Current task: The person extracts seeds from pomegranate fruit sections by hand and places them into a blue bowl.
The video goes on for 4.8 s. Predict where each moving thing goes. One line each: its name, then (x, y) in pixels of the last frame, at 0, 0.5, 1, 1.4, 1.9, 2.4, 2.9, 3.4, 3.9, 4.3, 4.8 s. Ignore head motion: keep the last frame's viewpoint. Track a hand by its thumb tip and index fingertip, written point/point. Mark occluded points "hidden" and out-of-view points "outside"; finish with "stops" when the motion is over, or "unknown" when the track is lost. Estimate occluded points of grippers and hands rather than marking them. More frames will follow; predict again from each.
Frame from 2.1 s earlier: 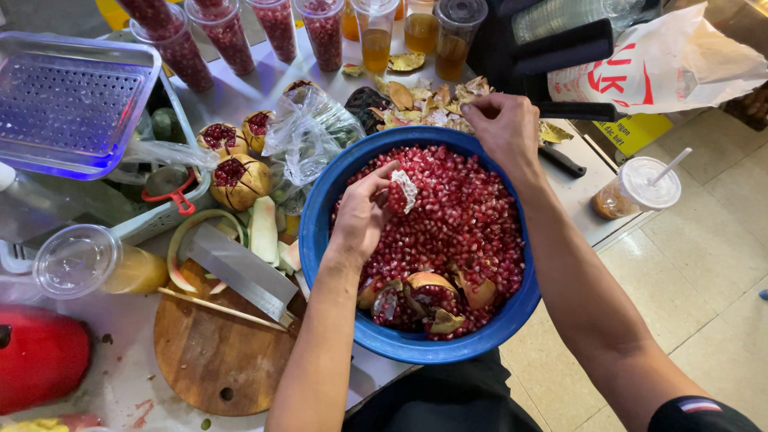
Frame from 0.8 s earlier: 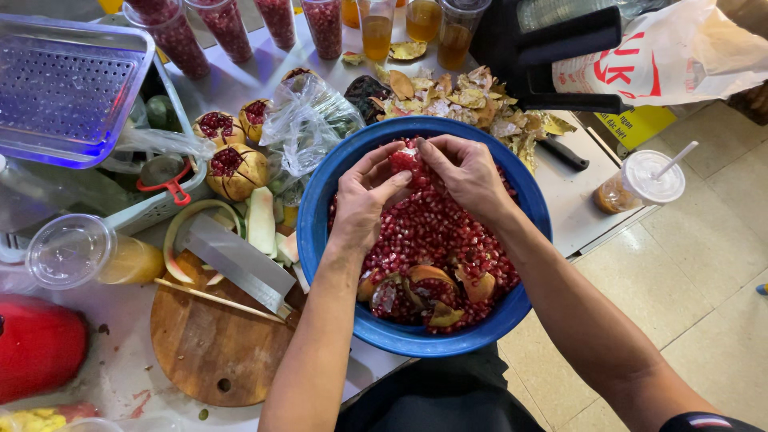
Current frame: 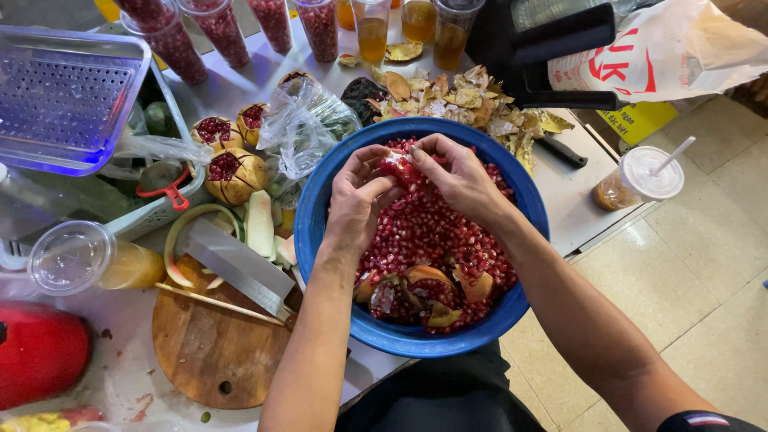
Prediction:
left hand: (390, 178)/(386, 152) (383, 169)/(373, 147) (386, 167)/(376, 148) (384, 167)/(376, 147) (380, 163)/(384, 142) (378, 167)/(380, 142) (366, 156)/(384, 151) (382, 155)/(383, 134) (403, 171)/(393, 138) stops
right hand: (413, 155)/(408, 155) (420, 153)/(416, 153) (421, 151)/(407, 146) (423, 153)/(407, 145) (425, 148)/(413, 151) (419, 157)/(416, 152) (478, 100)/(483, 82) (407, 148)/(404, 134) (425, 141)/(417, 152) (423, 144)/(412, 155) (419, 145)/(410, 156)

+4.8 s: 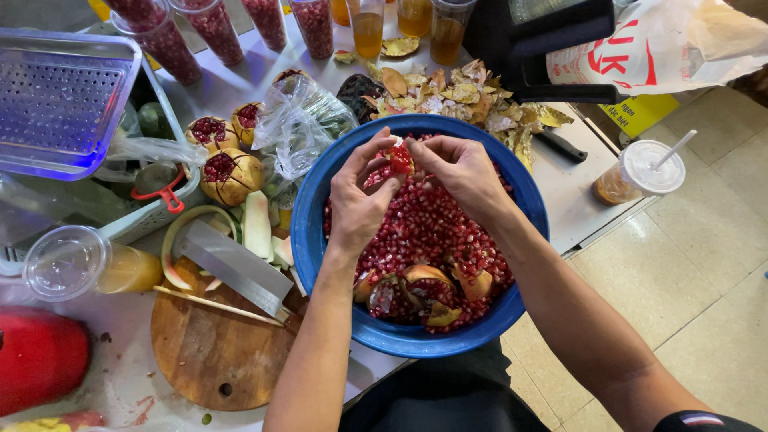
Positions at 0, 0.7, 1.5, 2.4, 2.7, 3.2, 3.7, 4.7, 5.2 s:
left hand: (398, 177)/(394, 138) (400, 181)/(398, 141) (380, 167)/(389, 149) (401, 170)/(396, 149) (406, 174)/(395, 143) (412, 183)/(401, 146) (404, 184)/(394, 147) (387, 158)/(393, 148) (383, 158)/(384, 141)
right hand: (416, 147)/(408, 158) (424, 139)/(415, 157) (417, 154)/(411, 148) (415, 149)/(407, 152) (407, 156)/(402, 154) (413, 147)/(405, 163) (398, 159)/(398, 147) (406, 147)/(394, 143) (414, 145)/(397, 138)

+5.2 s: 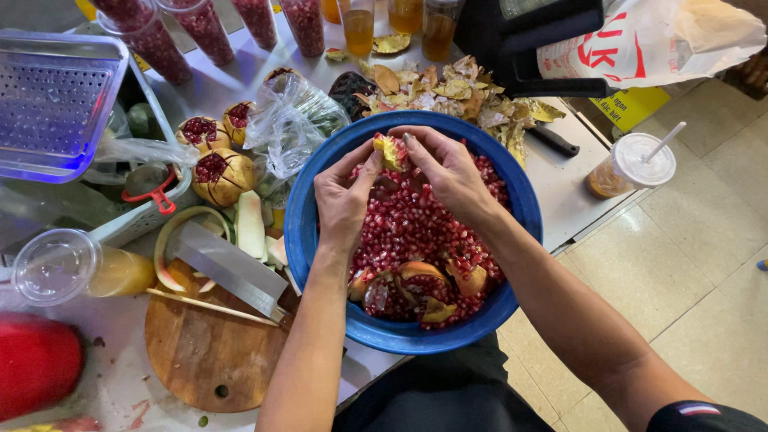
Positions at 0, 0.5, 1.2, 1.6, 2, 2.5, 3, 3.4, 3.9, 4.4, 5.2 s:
small pomegranate section with white membrane: (389, 151) (390, 152) (391, 155) (391, 155) (379, 150) (368, 151) (387, 153) stops
left hand: (377, 155)/(378, 138) (391, 165)/(381, 155) (377, 154)/(375, 151) (374, 153)/(383, 148) (362, 150)/(367, 140) (347, 146)/(357, 138) (375, 156)/(377, 142) (369, 154)/(371, 141) (381, 166)/(372, 132) (393, 171)/(384, 130) (386, 164)/(368, 129)
right hand: (407, 142)/(391, 135) (398, 152)/(397, 134) (412, 139)/(395, 148) (405, 145)/(395, 149) (409, 151)/(398, 140) (403, 162)/(393, 143) (401, 158)/(396, 144) (407, 165)/(393, 138) (410, 146)/(405, 133) (412, 140)/(400, 145) (413, 140)/(400, 148)

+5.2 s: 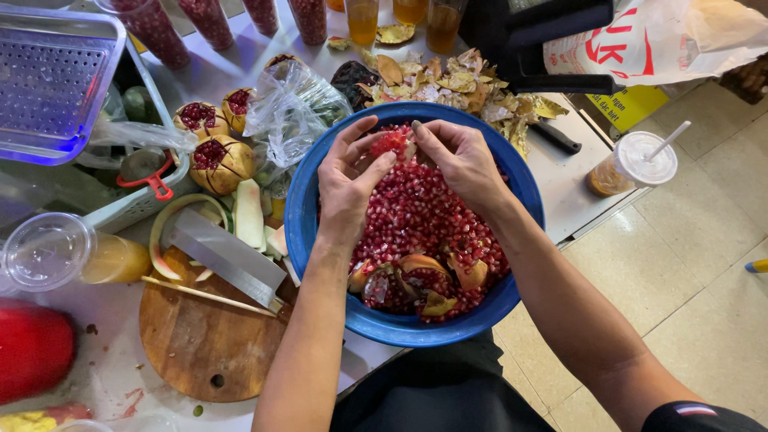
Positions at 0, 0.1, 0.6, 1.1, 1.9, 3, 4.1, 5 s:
left hand: (391, 156)/(374, 119) (384, 155)/(368, 116) (385, 154)/(372, 115) (390, 156)/(385, 133) (397, 159)/(394, 138) (395, 158)/(395, 136) (381, 147)/(380, 148) (384, 155)/(384, 145)
right hand: (420, 131)/(406, 140) (418, 134)/(406, 137) (413, 137)/(402, 149) (406, 140)/(399, 145) (410, 135)/(402, 147) (410, 139)/(398, 139) (402, 152)/(399, 137) (407, 136)/(396, 129)

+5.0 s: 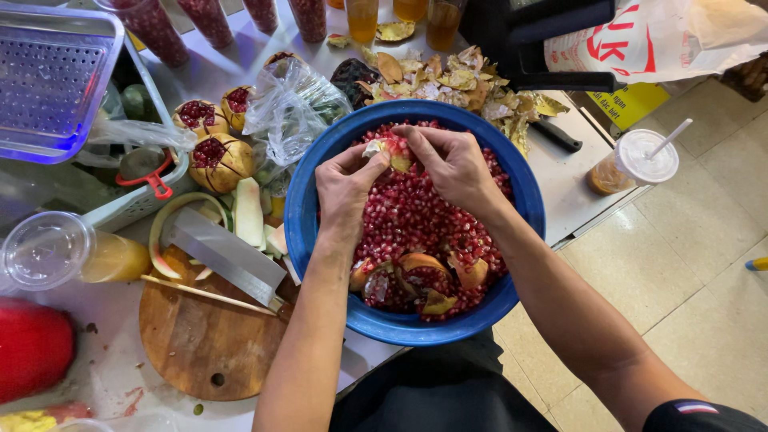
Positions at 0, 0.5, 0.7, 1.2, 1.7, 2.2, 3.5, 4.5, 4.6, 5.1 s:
pomegranate section with orange rind: (359, 277) (359, 277) (359, 277) (359, 277) (359, 277) (359, 277) (359, 277) hidden hidden (395, 205)
left hand: (385, 154)/(384, 143) (389, 156)/(388, 146) (388, 154)/(385, 146) (384, 150)/(381, 137) (383, 153)/(378, 141) (384, 155)/(380, 142) (349, 138)/(351, 130) (327, 136)/(333, 129) (327, 134)/(332, 127) (387, 159)/(391, 162)
right hand: (408, 134)/(396, 127) (408, 137)/(396, 132) (407, 142)/(396, 133) (405, 139)/(396, 128) (419, 125)/(397, 132) (410, 136)/(400, 143) (430, 101)/(431, 94) (353, 274)/(354, 261) (358, 274)/(356, 257) (426, 196)/(411, 174)

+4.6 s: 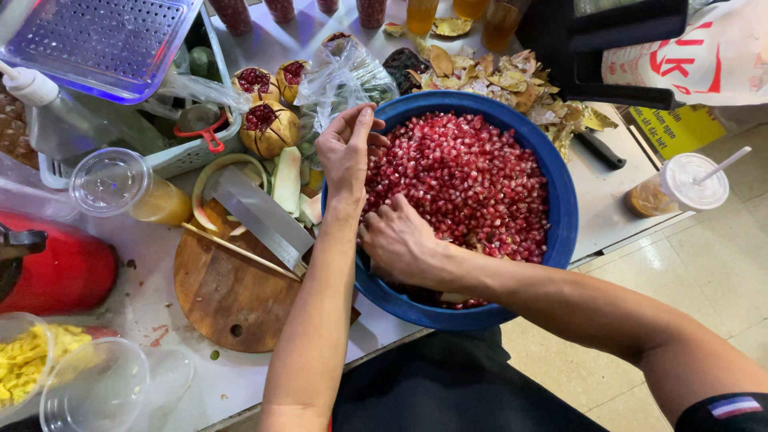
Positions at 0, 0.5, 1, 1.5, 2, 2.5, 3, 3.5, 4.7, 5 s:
pomegranate section with orange rind: hidden (425, 188) (427, 153) (440, 140) (442, 134) (426, 135) (423, 143) (434, 151) (440, 160) (435, 164)
yellow pomegranate rind piece: hidden hidden hidden hidden hidden hidden (488, 121) (467, 72) stops
left hand: (367, 112)/(373, 106) (422, 143)/(424, 149) (450, 169)/(435, 136) (440, 148)/(442, 139) (449, 145)/(449, 134) (435, 111)/(428, 153) (374, 118)/(405, 132) (398, 126)/(407, 132) (434, 156)/(433, 153) (436, 157)/(437, 154)
right hand: (377, 253)/(376, 237) (456, 184)/(444, 160) (447, 152)/(443, 138) (461, 127)/(446, 142) (459, 133)/(451, 128) (451, 137)/(447, 132) (505, 113)/(490, 118) (475, 155)/(463, 131) (454, 142)/(448, 145) (451, 145)/(443, 141)

